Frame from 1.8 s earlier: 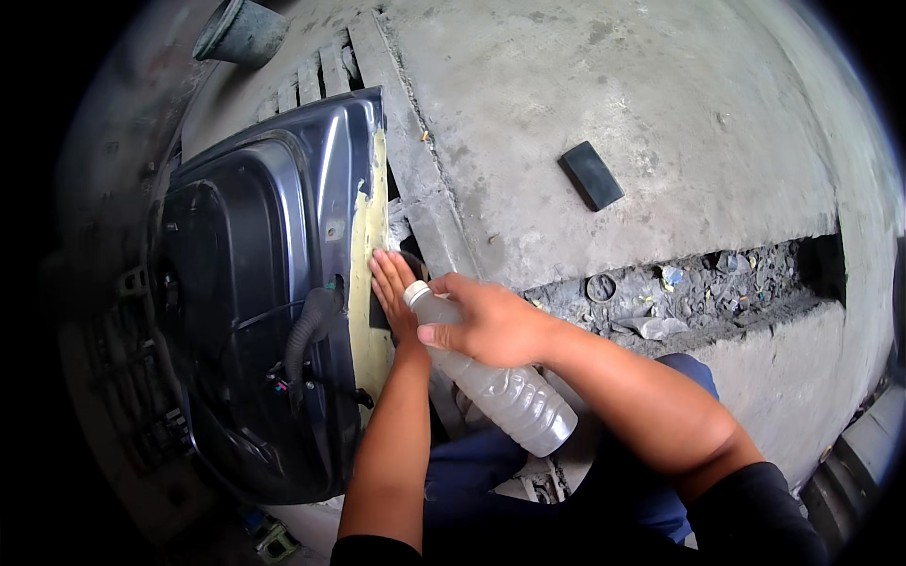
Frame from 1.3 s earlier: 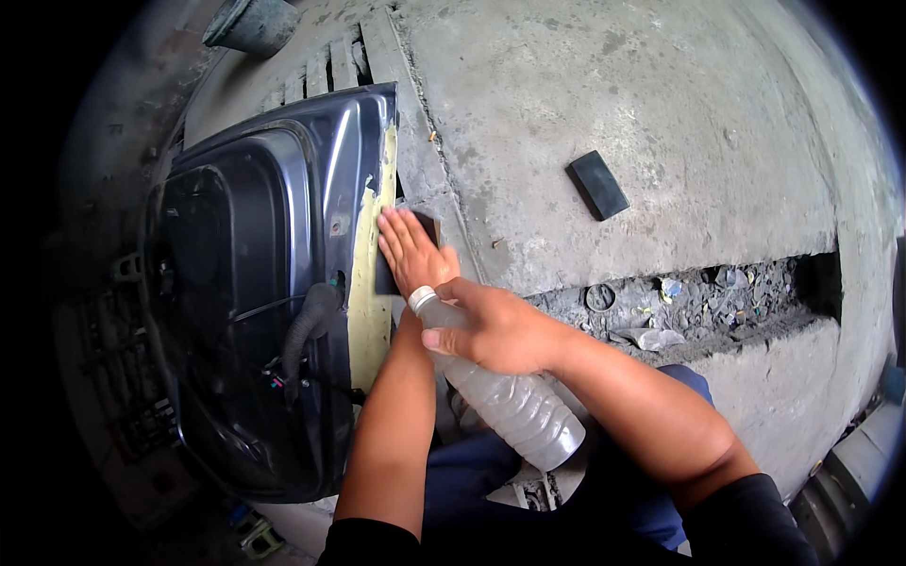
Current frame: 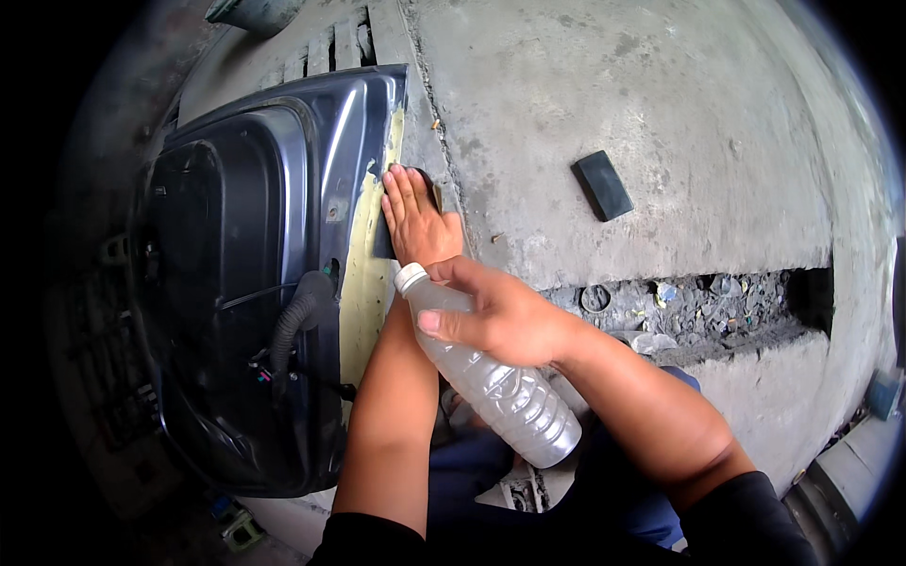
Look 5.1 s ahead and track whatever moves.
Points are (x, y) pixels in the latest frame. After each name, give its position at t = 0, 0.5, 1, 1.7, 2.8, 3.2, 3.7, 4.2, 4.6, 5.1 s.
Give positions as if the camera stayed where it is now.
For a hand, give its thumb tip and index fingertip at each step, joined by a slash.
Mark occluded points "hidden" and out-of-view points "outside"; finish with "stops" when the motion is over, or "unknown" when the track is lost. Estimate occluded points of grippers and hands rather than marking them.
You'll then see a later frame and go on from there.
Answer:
clear plastic water bottle: (490, 369) (493, 367) (481, 367) (481, 374) (477, 392) (474, 393) (473, 381) (488, 374) stops
black sandpaper sheet: (408, 218) (389, 269) (388, 266) (405, 246) (388, 293) (388, 290) (407, 290) (414, 274) (419, 282) (418, 288)
left hand: (439, 206)/(408, 169) (423, 262)/(395, 231) (420, 257)/(392, 222) (435, 240)/(409, 201) (420, 279)/(380, 250) (419, 277)/(383, 246) (435, 268)/(392, 250) (431, 254)/(386, 245) (432, 269)/(391, 255) (439, 273)/(393, 257)
right hand: (424, 323)/(430, 290) (427, 323)/(431, 291) (414, 321)/(421, 292) (413, 337)/(424, 298) (407, 365)/(413, 327) (403, 366)/(412, 326) (405, 347)/(413, 306) (423, 340)/(425, 296) stops

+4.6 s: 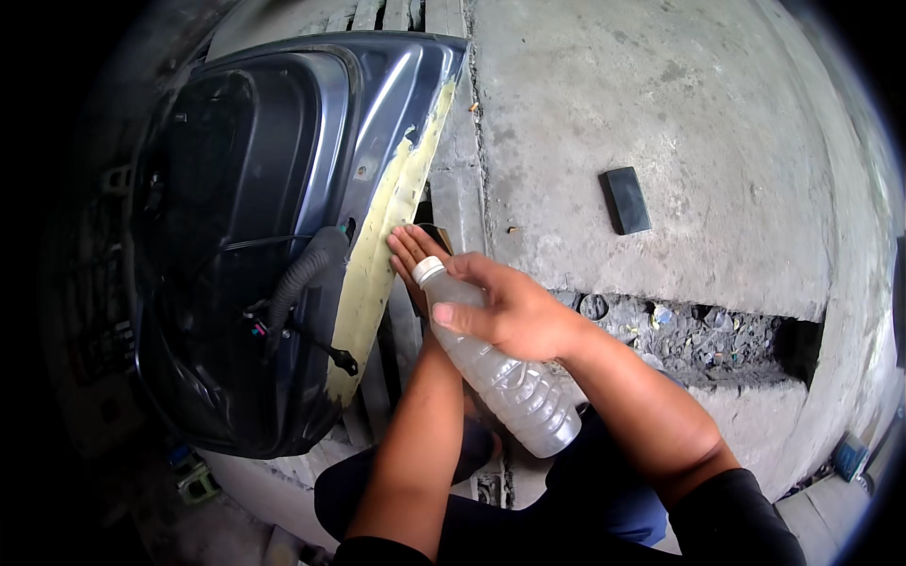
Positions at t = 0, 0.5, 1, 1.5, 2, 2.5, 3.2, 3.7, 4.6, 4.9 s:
clear plastic water bottle: (498, 361) (497, 364) (500, 364) (501, 368) (501, 366) (505, 367) (503, 363) (490, 374) (467, 382) (465, 382)
black sandpaper sheet: (428, 262) (426, 267) (424, 238) (419, 233) (413, 248) (422, 221) (417, 282) (395, 301) (389, 321) (382, 296)
left hand: (442, 250)/(405, 229) (450, 256)/(408, 232) (457, 229)/(417, 193) (449, 226)/(411, 188) (447, 242)/(419, 202) (453, 220)/(429, 171) (450, 286)/(421, 253) (425, 295)/(397, 261) (421, 313)/(388, 285) (415, 290)/(385, 255)
right hand: (439, 317)/(445, 274) (437, 318)/(444, 279) (441, 324)/(448, 286) (440, 319)/(451, 280) (440, 318)/(452, 277) (444, 316)/(453, 276) (443, 315)/(457, 277) (424, 334)/(436, 302) (400, 352)/(412, 321) (400, 351)/(412, 320)

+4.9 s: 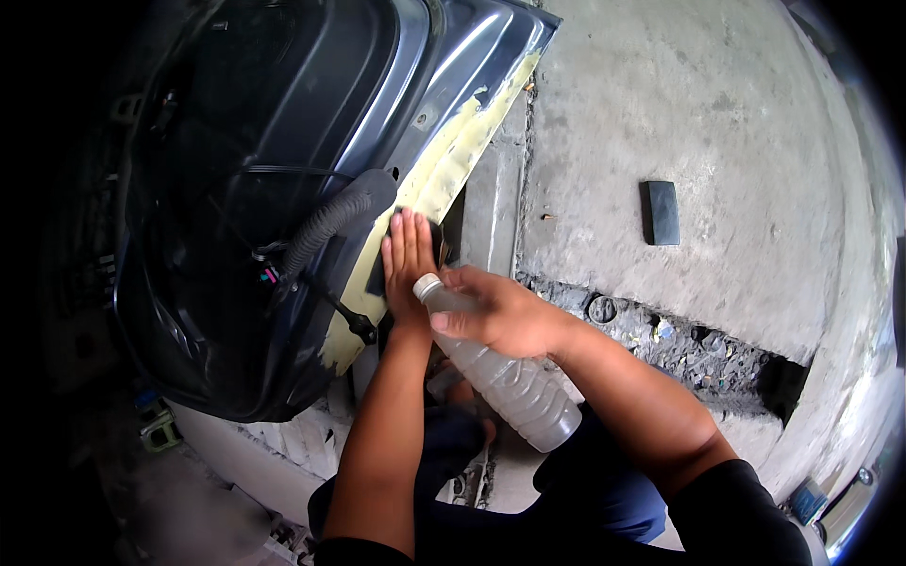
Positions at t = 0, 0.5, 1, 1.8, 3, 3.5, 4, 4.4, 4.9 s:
clear plastic water bottle: (498, 366) (513, 361) (503, 371) (497, 365) outside outside outside outside outside
black sandpaper sheet: (403, 259) (399, 273) (389, 267) (401, 267) outside outside outside outside outside
left hand: (439, 259)/(416, 215) (434, 275)/(410, 234) (422, 268)/(398, 226) (438, 261)/(412, 225) outside outside outside outside unknown
right hand: (435, 323)/(444, 290) (452, 311)/(458, 283) (438, 326)/(445, 288) (434, 317)/(443, 284) outside outside outside outside outside

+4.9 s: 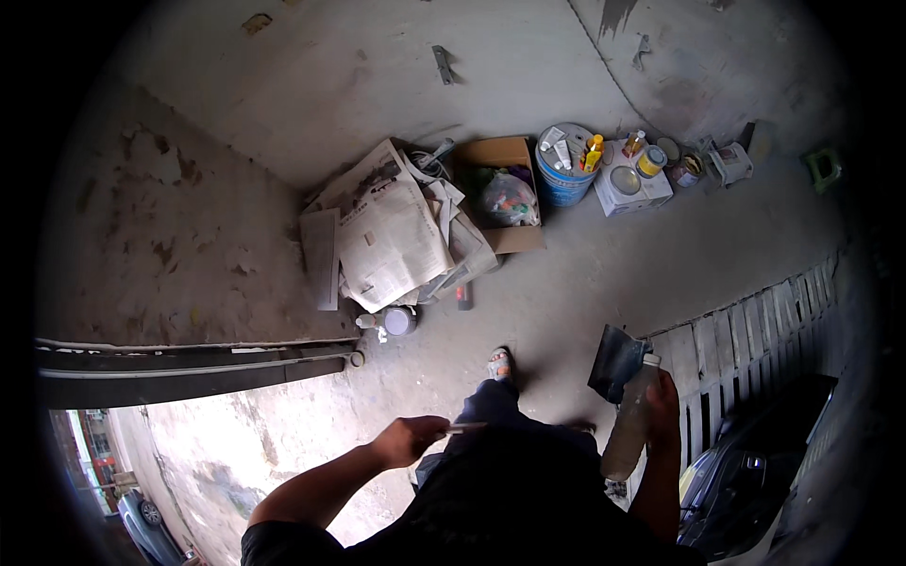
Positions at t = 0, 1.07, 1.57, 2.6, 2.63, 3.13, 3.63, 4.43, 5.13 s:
clear plastic water bottle: (631, 420) (637, 465) (643, 545) (638, 505) (636, 502) (658, 483) (666, 483) (660, 480) (659, 486)
black sandpaper sheet: (616, 364) (649, 407) (675, 506) (662, 481) (664, 478) (689, 457) (687, 454) (691, 452) (686, 465)
left hand: (440, 439)/(449, 423) (575, 392)/(569, 377) (669, 499)/(676, 487) (665, 482)/(664, 481) (667, 478)/(667, 477) (681, 456)/(686, 466) (676, 456)/(688, 462) (684, 452)/(689, 462) (683, 460)/(683, 474)
right hand: (647, 389)/(646, 373) (656, 440)/(666, 426) (668, 538)/(666, 521) (649, 509)/(646, 495) (648, 507)/(644, 493) (671, 487)/(671, 476) (678, 487)/(677, 477) (671, 483)/(671, 475) (672, 489)/(669, 478)

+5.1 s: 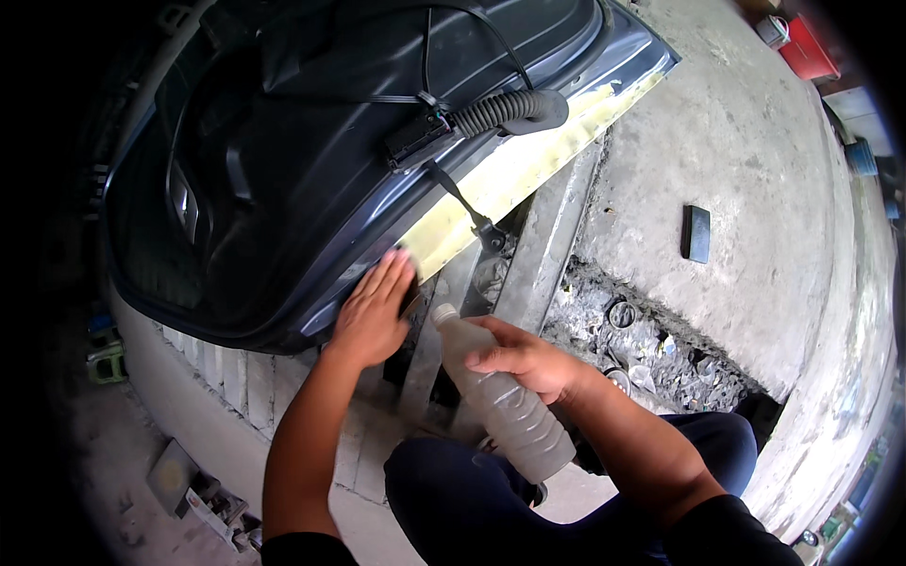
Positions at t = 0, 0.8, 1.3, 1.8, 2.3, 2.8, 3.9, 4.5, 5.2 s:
clear plastic water bottle: (503, 395) (493, 396) (499, 400) (503, 408) (499, 410) (498, 401) (530, 401) (519, 399) (518, 398)
black sandpaper sheet: (385, 294) (404, 278) (377, 310) (376, 312) (388, 290) (429, 258) (404, 314) (422, 284) (392, 321)
left hand: (391, 319)/(402, 265) (413, 307)/(418, 251) (394, 329)/(395, 275) (395, 330)/(394, 275) (400, 316)/(403, 260) (441, 278)/(426, 226) (429, 326)/(430, 279) (444, 307)/(448, 256) (413, 340)/(417, 290)
right hand: (464, 361)/(452, 336) (454, 363)/(447, 326) (454, 374)/(453, 330) (453, 395)/(448, 341) (453, 397)/(448, 345) (454, 380)/(451, 330) (494, 378)/(494, 329) (483, 379)/(482, 327) (478, 381)/(483, 326)

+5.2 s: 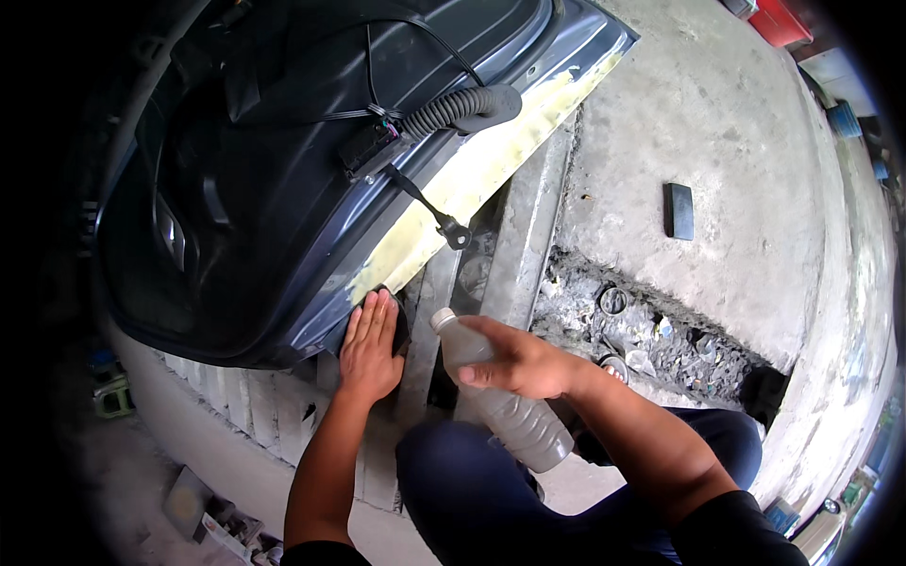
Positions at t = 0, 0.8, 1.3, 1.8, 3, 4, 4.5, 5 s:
black sandpaper sheet: (375, 327) (388, 313) (388, 312) (391, 313) (423, 259) (419, 268) (407, 234) (412, 231)
left hand: (398, 344)/(397, 295) (405, 335)/(414, 284) (415, 324)/(413, 280) (413, 326)/(414, 282) (445, 278)/(446, 225) (444, 287)/(434, 235) (424, 255)/(422, 207) (430, 260)/(424, 206)
right hand: (457, 378)/(461, 323) (442, 386)/(444, 335) (442, 382)/(447, 331) (465, 377)/(469, 326) (452, 368)/(455, 314) (472, 353)/(478, 310) (453, 359)/(463, 310) (470, 346)/(477, 308)

